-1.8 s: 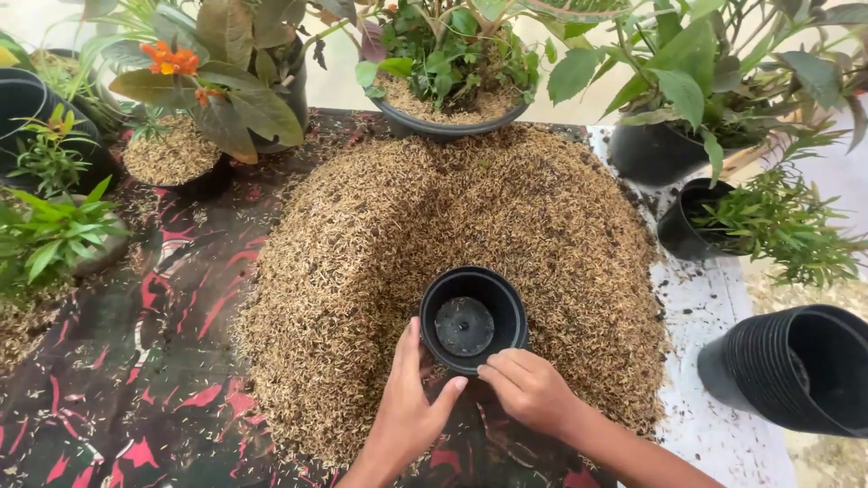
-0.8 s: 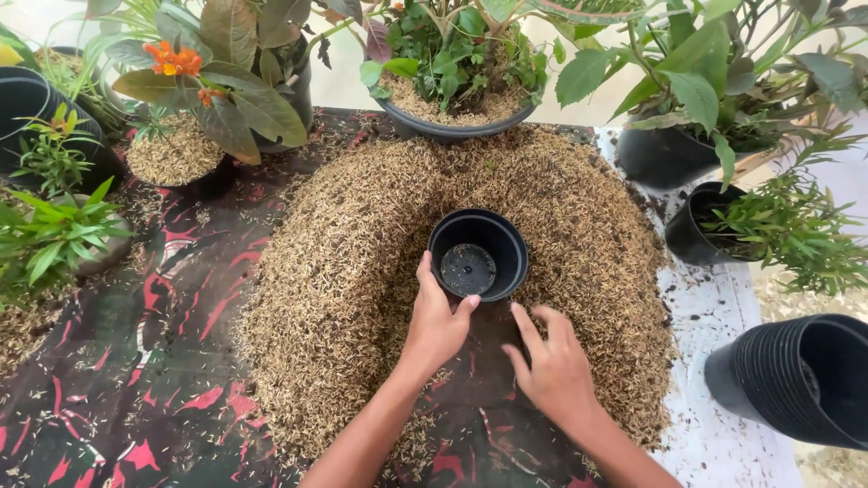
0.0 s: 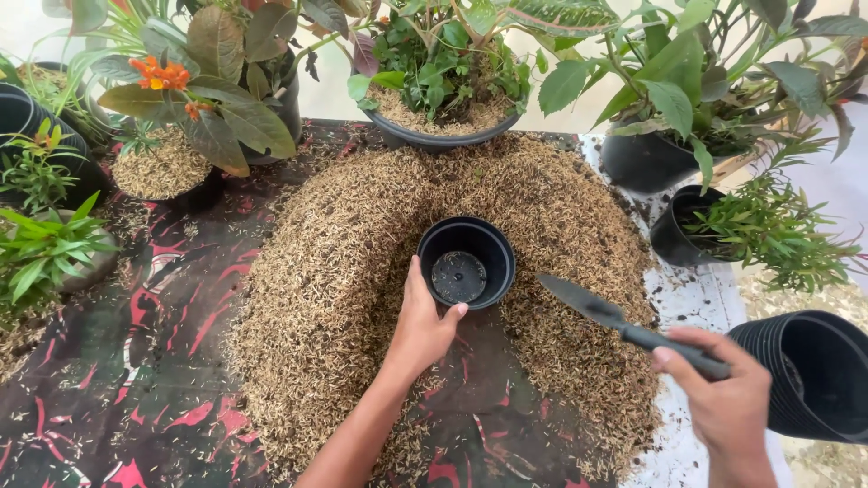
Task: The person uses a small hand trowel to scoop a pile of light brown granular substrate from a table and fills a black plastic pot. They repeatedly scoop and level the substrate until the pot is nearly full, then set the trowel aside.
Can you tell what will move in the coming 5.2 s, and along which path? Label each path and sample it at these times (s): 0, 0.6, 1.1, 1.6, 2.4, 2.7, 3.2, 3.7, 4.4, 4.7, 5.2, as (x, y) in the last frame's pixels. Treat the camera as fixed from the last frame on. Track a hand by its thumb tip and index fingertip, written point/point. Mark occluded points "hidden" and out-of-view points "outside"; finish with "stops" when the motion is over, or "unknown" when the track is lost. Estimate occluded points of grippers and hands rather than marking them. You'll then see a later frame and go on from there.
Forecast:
black hand trowel: (627, 329) (639, 202) (557, 200) (540, 200) (537, 211) (570, 226) (520, 262) (492, 257) (523, 241) (526, 208) (611, 195)
right hand: (654, 355)/(667, 329) (673, 186)/(683, 183) (583, 189)/(593, 184) (559, 193)/(568, 189) (568, 221)/(581, 220) (602, 237)/(617, 237) (536, 259)/(543, 251) (496, 240)/(502, 240) (538, 222)/(546, 224) (568, 180)/(575, 186) (647, 173)/(663, 173)

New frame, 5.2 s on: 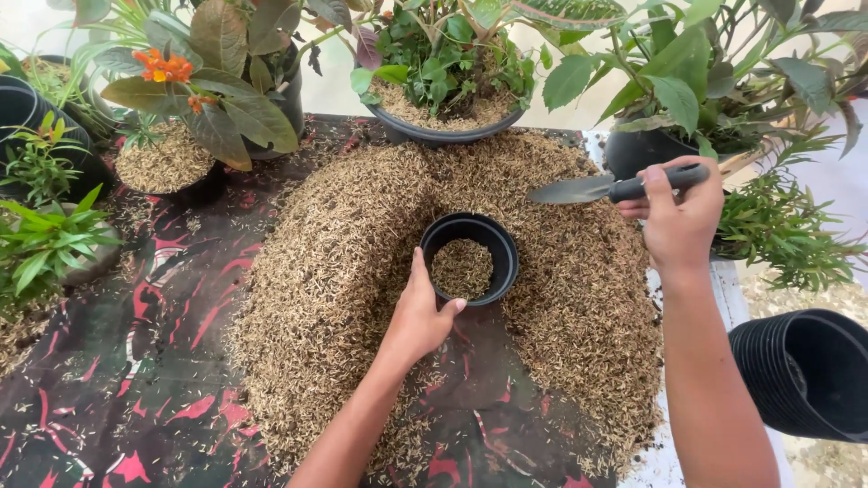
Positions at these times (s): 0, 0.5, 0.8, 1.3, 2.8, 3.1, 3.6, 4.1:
black hand trowel: (614, 190) (541, 190) (525, 185) (519, 186) (521, 260) (523, 233) (520, 248) (660, 234)
right hand: (651, 168)/(667, 169) (566, 178)/(572, 177) (551, 175)/(558, 173) (545, 183)/(552, 181) (553, 255)/(562, 246) (542, 212)/(547, 213) (535, 223)/(542, 218) (705, 195)/(708, 202)

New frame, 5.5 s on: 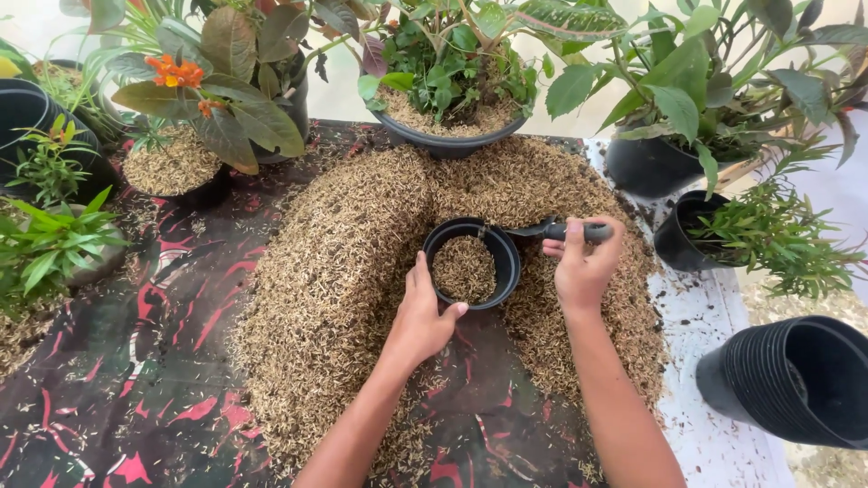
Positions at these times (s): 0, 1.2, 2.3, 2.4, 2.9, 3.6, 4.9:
black hand trowel: (545, 229) (520, 206) (524, 272) (524, 261) (507, 243) (523, 233) (530, 190)
right hand: (581, 222)/(588, 221) (552, 204)/(559, 203) (554, 270)/(563, 261) (549, 257)/(558, 248) (523, 214)/(528, 213) (538, 214)/(548, 208) (563, 156)/(568, 158)

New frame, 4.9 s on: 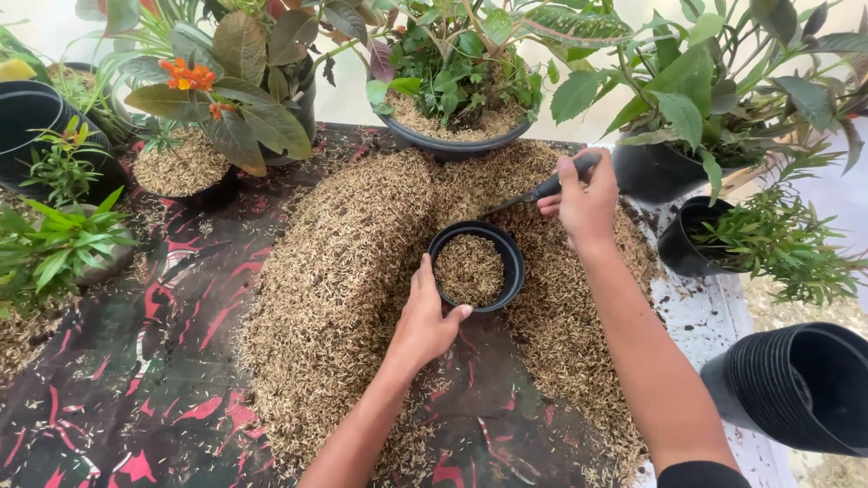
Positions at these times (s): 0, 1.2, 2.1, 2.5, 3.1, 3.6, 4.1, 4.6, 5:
black hand trowel: (534, 194) (514, 194) (544, 243) (575, 237) (587, 214) (520, 208) (497, 218) (489, 218) (472, 220)
left hand: (469, 311)/(424, 255) (469, 308)/(424, 255) (469, 310)/(424, 254) (469, 310)/(423, 256) (471, 311)/(428, 255) (470, 307)/(423, 256) (437, 280)/(426, 264) (426, 253)/(432, 241) (425, 253)/(430, 243)
right hand: (568, 160)/(573, 162) (552, 193)/(556, 193) (569, 257)/(577, 255) (602, 285)/(595, 277) (576, 217)/(576, 208) (517, 205)/(517, 190) (502, 217)/(501, 210) (493, 210)/(494, 206) (474, 218)/(476, 223)

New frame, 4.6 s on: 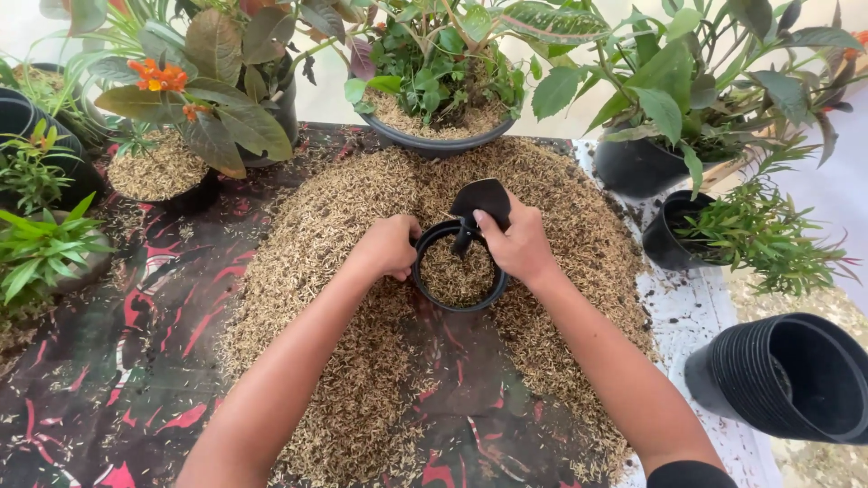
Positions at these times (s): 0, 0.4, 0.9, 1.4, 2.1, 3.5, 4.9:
black hand trowel: (473, 217) (456, 219) (453, 218) (481, 224) (483, 262) (466, 282) (477, 217)
right hand: (477, 209)/(477, 205) (458, 218)/(460, 222) (451, 216)/(454, 218) (481, 223)/(478, 224) (488, 260)/(476, 254) (467, 279)/(458, 279) (477, 210)/(476, 220)

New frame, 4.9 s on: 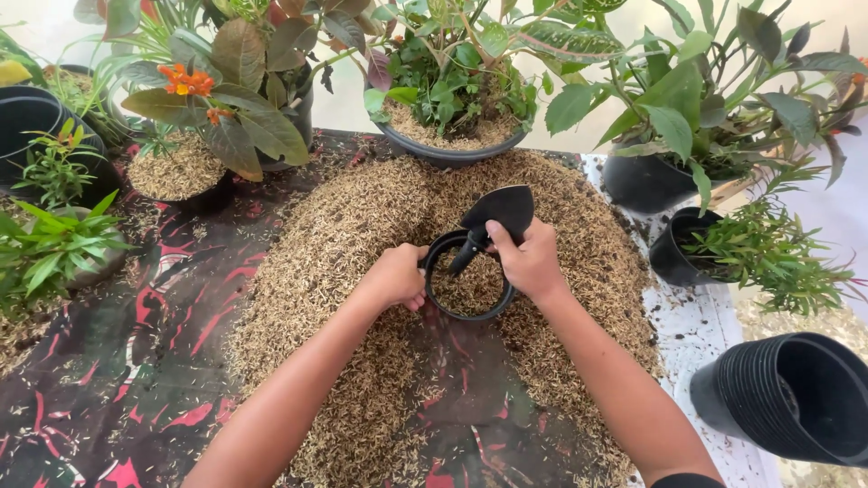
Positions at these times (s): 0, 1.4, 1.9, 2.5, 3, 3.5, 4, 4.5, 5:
black hand trowel: (488, 228) (511, 255) (493, 234) (485, 221) (477, 210) (497, 203) (510, 220) (505, 248) (528, 239)
right hand: (489, 221)/(487, 230) (505, 246)/(503, 266) (501, 226)/(498, 245) (485, 208)/(482, 227) (484, 207)/(485, 218) (503, 197)/(502, 209) (510, 216)/(512, 235) (508, 246)/(511, 267) (535, 233)/(534, 254)

